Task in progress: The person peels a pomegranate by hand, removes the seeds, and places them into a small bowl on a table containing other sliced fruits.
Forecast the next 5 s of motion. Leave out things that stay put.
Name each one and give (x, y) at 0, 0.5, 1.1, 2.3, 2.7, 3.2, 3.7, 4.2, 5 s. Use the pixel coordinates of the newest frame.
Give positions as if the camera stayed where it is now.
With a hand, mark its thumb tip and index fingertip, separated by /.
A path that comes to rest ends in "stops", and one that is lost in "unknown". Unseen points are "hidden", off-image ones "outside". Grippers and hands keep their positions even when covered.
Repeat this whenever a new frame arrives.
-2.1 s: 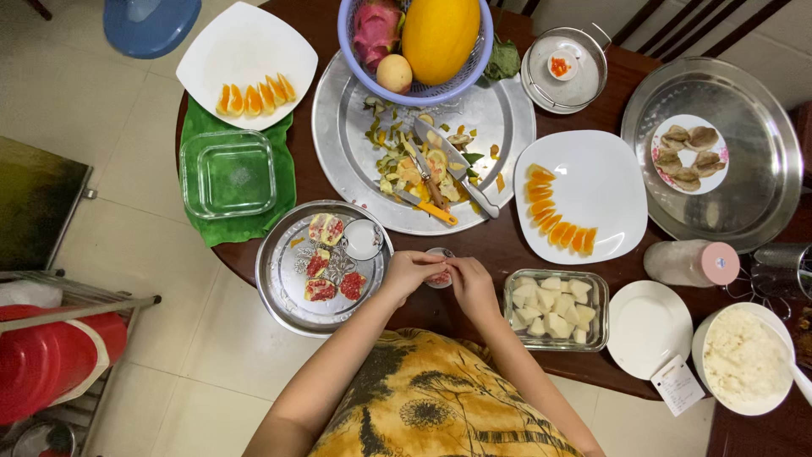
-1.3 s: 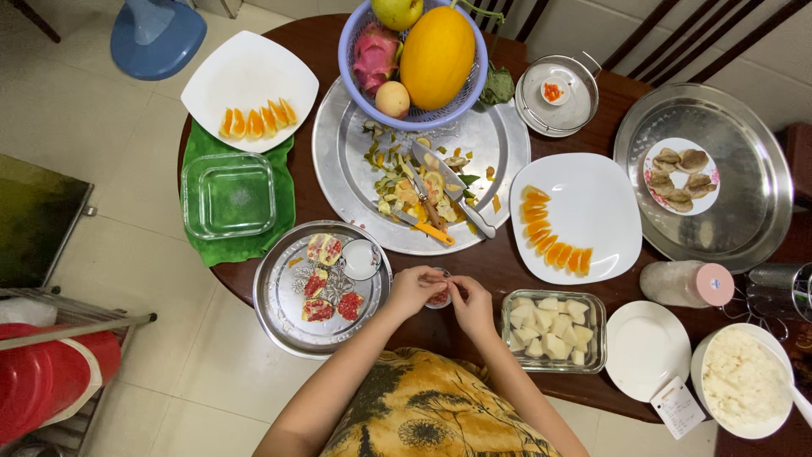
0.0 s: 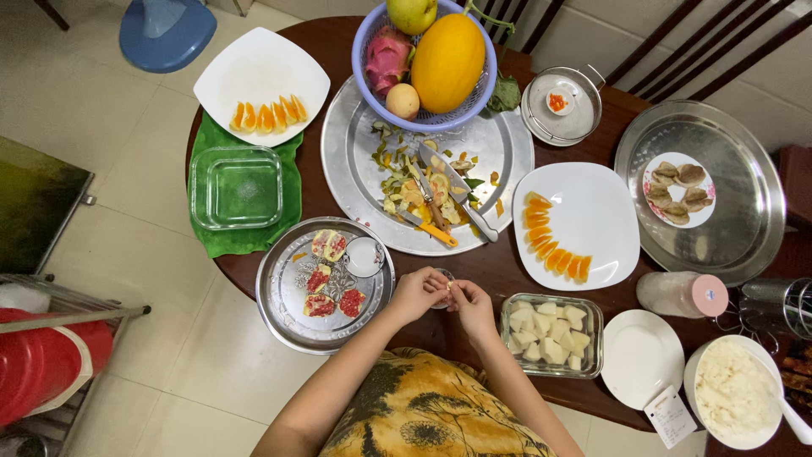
pomegranate chunk: (318, 278) (318, 278) (319, 277) (454, 292) (465, 295) (457, 296) (452, 292) (451, 280) (448, 280)
small pomegranate scrap: (450, 288) (465, 219) hidden hidden hidden hidden hidden hidden hidden
left hand: (444, 294)/(443, 284) (427, 296)/(429, 285) (325, 284)/(312, 273) (451, 303)/(454, 278) (461, 302)/(465, 283) (449, 294)/(457, 280) (438, 283)/(451, 277) (441, 283)/(447, 265) (446, 294)/(447, 271)
right hand: (453, 285)/(447, 287) (463, 224)/(462, 223) (463, 278)/(462, 269) (473, 300)/(470, 287) (480, 301)/(476, 293) (477, 300)/(469, 290) (474, 295)/(465, 285) (460, 295)/(472, 280) (469, 289)/(472, 280)

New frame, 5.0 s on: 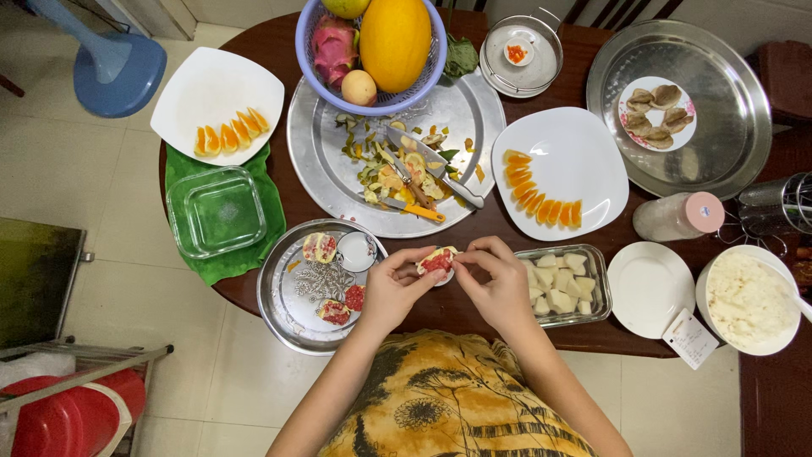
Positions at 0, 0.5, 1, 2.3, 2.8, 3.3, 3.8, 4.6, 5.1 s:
pomegranate chunk: (436, 260) (435, 262) (436, 265) (421, 278) (419, 274) (418, 265) (421, 268) (364, 260) (352, 264)
pale pomegranate peel piece: hidden hidden hidden hidden hidden hidden hidden (429, 214) (410, 178)
left hand: (437, 274)/(434, 251) (439, 277)/(433, 252) (431, 275)/(430, 253) (403, 280)/(416, 262) (399, 280)/(411, 257) (422, 272)/(415, 250) (408, 262)/(421, 256) (352, 260)/(363, 250) (332, 259)/(350, 259)
right hand: (457, 265)/(458, 255) (453, 264)/(456, 258) (457, 263)/(459, 260) (439, 269)/(431, 265) (431, 266)/(424, 263) (427, 267)/(427, 257) (432, 267)/(425, 259) (434, 217)/(432, 212) (410, 189)/(407, 183)

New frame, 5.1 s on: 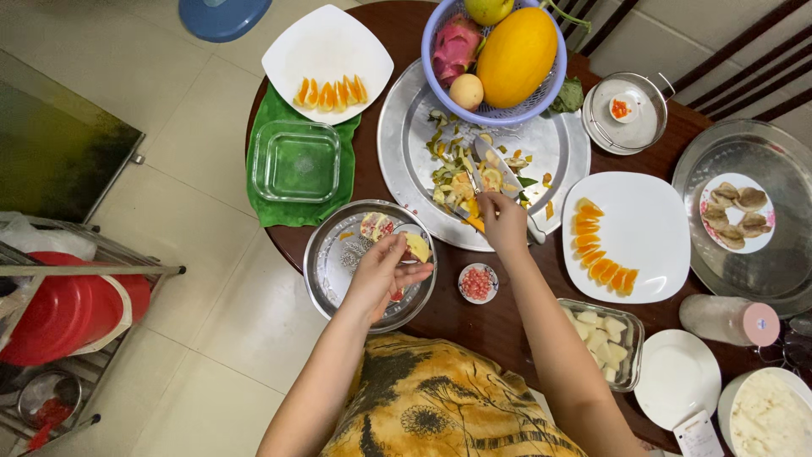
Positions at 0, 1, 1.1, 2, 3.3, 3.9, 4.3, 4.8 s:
pomegranate chunk: (415, 248) (429, 255) (431, 259) (451, 266) (457, 272) (425, 242) (428, 245) (446, 251)
left hand: (400, 236)/(413, 242) (431, 255)/(432, 244) (432, 259)/(434, 249) (466, 285)/(454, 246) (460, 283)/(458, 255) (413, 232)/(429, 237) (418, 232)/(431, 230) (442, 247)/(447, 247)
right hand: (485, 198)/(483, 192) (451, 259)/(445, 254) (453, 261)/(447, 259) (472, 269)/(466, 271) (472, 269)/(463, 275) (490, 224)/(489, 224) (452, 248)/(457, 238) (457, 252)/(460, 247)

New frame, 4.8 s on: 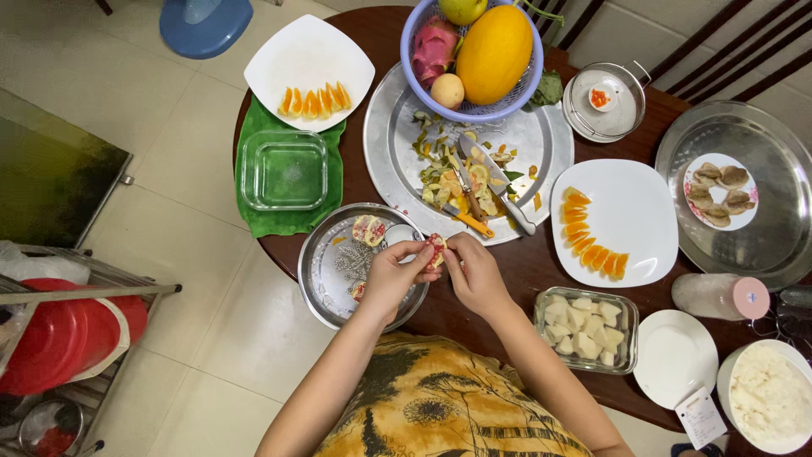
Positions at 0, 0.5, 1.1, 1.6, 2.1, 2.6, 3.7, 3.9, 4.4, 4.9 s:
pomegranate chunk: (433, 253) (436, 254) (432, 252) (410, 255) (429, 271) (476, 281) (445, 301) (469, 293) (569, 271) (593, 191)
left hand: (429, 249)/(435, 248) (433, 251)/(437, 244) (424, 248)/(435, 248) (403, 247)/(415, 250) (434, 268)/(432, 265) (486, 289)/(478, 272) (452, 314)/(445, 284) (463, 305)/(465, 273) (430, 273)/(433, 255) (421, 276)/(418, 260)
right hand: (443, 253)/(446, 248) (450, 248)/(447, 253) (448, 249)/(445, 258) (469, 205)/(470, 204) (493, 240)/(491, 226) (542, 323)/(536, 311) (454, 317)/(453, 298) (469, 306)/(473, 290) (575, 280)/(576, 270) (596, 194)/(603, 190)

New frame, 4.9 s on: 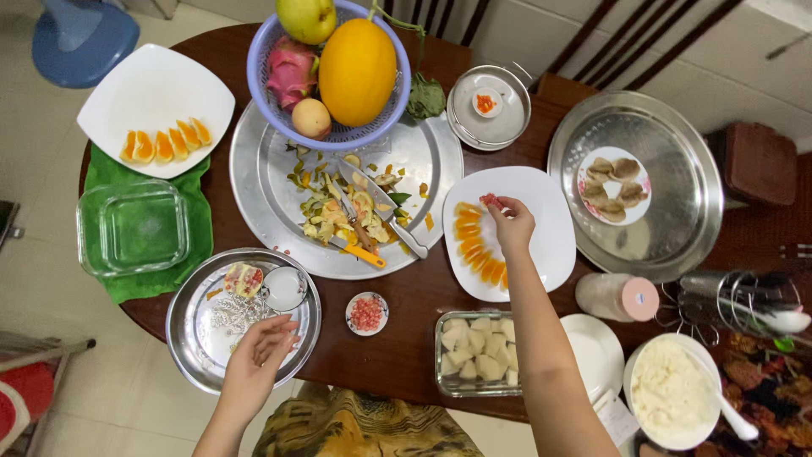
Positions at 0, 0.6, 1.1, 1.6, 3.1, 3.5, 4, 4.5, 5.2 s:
pomegranate chunk with rind: (250, 354) (250, 354) (239, 354) (237, 349) (297, 350) (318, 342) (351, 330) (360, 323) (350, 331)
left hand: (288, 340)/(288, 320) (226, 377)/(226, 365) (250, 365)/(219, 346) (219, 346)/(220, 345) (297, 363)/(296, 342) (319, 351)/(320, 328) (352, 334)/(353, 317) (359, 338)/(355, 311) (353, 351)/(356, 310)
right hand: (490, 204)/(498, 198) (485, 208)/(492, 201) (338, 306)/(334, 299) (264, 350)/(265, 341) (298, 350)/(298, 341) (321, 339)/(321, 332) (362, 320)/(355, 315) (374, 317)/(367, 317) (366, 329)/(367, 323)

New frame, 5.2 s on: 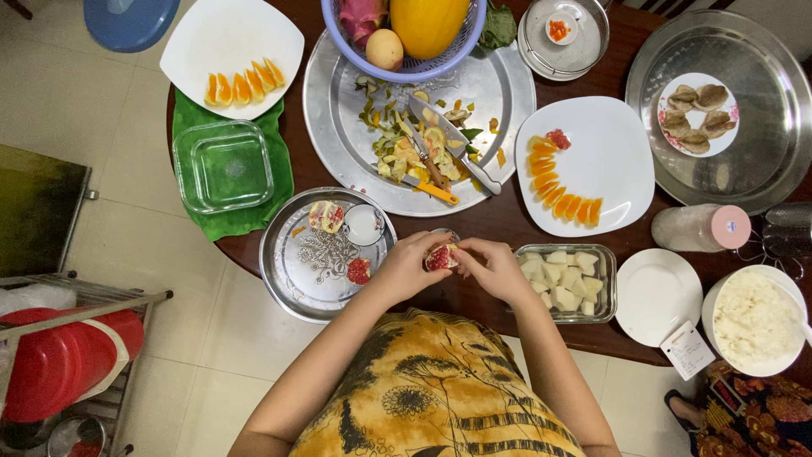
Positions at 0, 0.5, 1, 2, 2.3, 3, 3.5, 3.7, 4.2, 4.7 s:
pomegranate chunk with rind: (440, 258) (434, 253) (441, 264) (434, 245) (432, 240) (429, 235) (408, 240) (396, 247) (353, 270) (332, 268)
left hand: (449, 273)/(450, 235) (444, 263)/(440, 243) (445, 274)/(443, 257) (437, 253)/(435, 240) (439, 249)/(434, 233) (440, 244)/(429, 230) (415, 243)/(408, 236) (398, 249)/(394, 242) (357, 267)/(343, 259) (325, 263)/(322, 263)
right hand: (456, 255)/(453, 251) (452, 257)/(450, 248) (457, 264)/(451, 266) (445, 242)/(439, 244) (447, 237)/(439, 241) (444, 238)/(440, 236) (465, 241)/(453, 235) (484, 247)/(472, 240) (477, 277)/(476, 269) (459, 315)/(460, 303)

